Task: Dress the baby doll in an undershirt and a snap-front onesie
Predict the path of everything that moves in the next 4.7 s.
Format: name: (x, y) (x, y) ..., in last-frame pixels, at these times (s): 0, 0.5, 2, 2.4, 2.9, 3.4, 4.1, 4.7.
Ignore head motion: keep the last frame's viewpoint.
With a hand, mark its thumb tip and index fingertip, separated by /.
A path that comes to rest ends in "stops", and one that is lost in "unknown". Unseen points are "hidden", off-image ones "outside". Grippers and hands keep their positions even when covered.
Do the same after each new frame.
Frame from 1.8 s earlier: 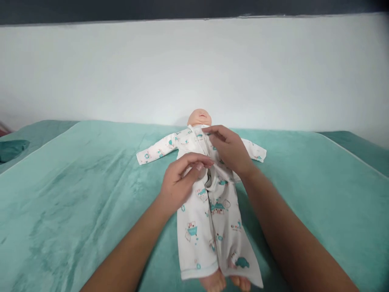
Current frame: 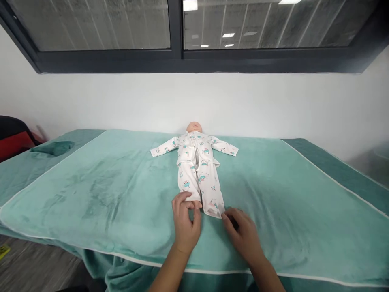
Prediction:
left hand: (194, 207)/(198, 208) (187, 212)/(185, 201) (166, 213)/(169, 214) (177, 149)/(180, 147) (189, 132)/(190, 135) (193, 130)/(194, 133) stops
right hand: (223, 217)/(222, 221) (203, 210)/(193, 203) (195, 215)/(195, 216) (201, 139)/(203, 139) (198, 134)/(200, 137) (196, 131)/(195, 134) (197, 130)/(196, 130) (193, 132)/(191, 132)

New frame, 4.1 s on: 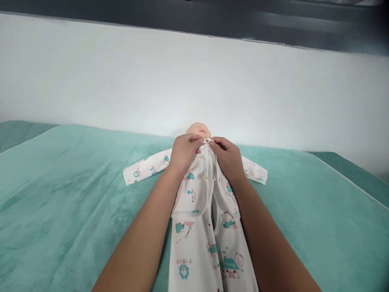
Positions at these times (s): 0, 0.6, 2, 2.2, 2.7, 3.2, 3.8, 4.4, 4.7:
left hand: (204, 142)/(205, 142) (206, 140)/(205, 144) (199, 146)/(205, 140) (200, 147)/(208, 142) (199, 146)/(205, 146) (200, 142)/(202, 147) (199, 157)/(204, 158) (205, 157)/(206, 160) (207, 156)/(205, 159)
right hand: (211, 143)/(208, 143) (205, 147)/(201, 147) (210, 148)/(206, 146) (210, 148)/(206, 146) (209, 148)/(205, 145) (209, 148)/(205, 144) (210, 166)/(221, 171) (210, 159)/(209, 163) (209, 162)/(210, 161)

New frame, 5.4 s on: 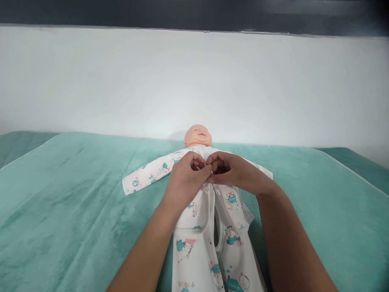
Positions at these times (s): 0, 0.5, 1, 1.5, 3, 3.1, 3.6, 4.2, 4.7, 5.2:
left hand: (209, 168)/(206, 167) (205, 171)/(203, 166) (202, 176)/(202, 181) (207, 189)/(203, 197) (206, 190)/(208, 189) (206, 189)/(207, 189) (207, 194)/(208, 189) (206, 196)/(207, 188) (205, 192)/(204, 182) (203, 187)/(202, 191)
right hand: (209, 180)/(207, 171) (208, 180)/(205, 167) (209, 170)/(218, 177) (224, 201)/(236, 207) (214, 198)/(213, 194) (215, 198)/(214, 194) (213, 199)/(214, 192) (215, 200)/(214, 193) (211, 203)/(216, 190) (211, 173)/(219, 176)

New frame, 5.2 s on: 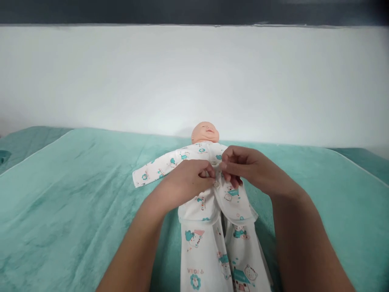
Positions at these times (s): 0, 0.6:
left hand: (211, 181)/(210, 185) (171, 166)/(177, 154)
right hand: (220, 167)/(227, 171) (229, 148)/(222, 151)

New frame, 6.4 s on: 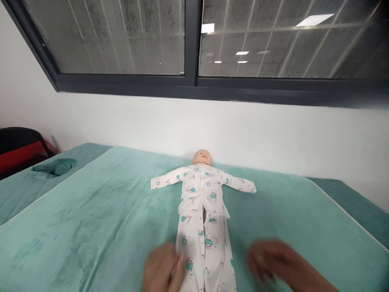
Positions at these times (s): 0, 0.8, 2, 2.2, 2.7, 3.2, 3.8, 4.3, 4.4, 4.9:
left hand: (183, 231)/(184, 244) (199, 169)/(203, 166) stops
right hand: (231, 213)/(231, 215) (211, 173)/(212, 173) (212, 173)/(212, 174) (212, 173)/(211, 173) (206, 174)/(205, 167) (206, 174)/(205, 167) (205, 175)/(204, 167) (206, 170)/(203, 166) stops

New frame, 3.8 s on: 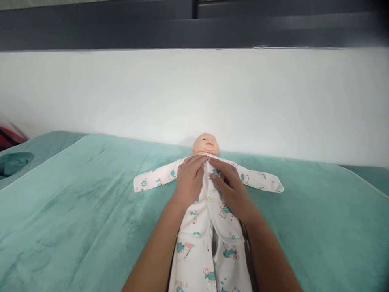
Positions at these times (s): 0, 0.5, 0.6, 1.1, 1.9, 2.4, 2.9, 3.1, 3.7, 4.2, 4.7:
left hand: (201, 165)/(212, 159) (199, 165)/(206, 158) (200, 165)/(206, 158) (203, 164)/(208, 159) (203, 164)/(208, 157) (204, 160)/(206, 161) (203, 159)/(206, 162) (202, 159)/(205, 161) (203, 158)/(206, 162) (205, 158)/(207, 160) (206, 161)/(207, 162)
right hand: (212, 175)/(209, 162) (213, 166)/(207, 160) (214, 166)/(210, 160) (215, 166)/(212, 161) (214, 167)/(209, 159) (212, 168)/(208, 158) (212, 168)/(207, 160) (211, 169)/(206, 161) (214, 168)/(209, 158) stops

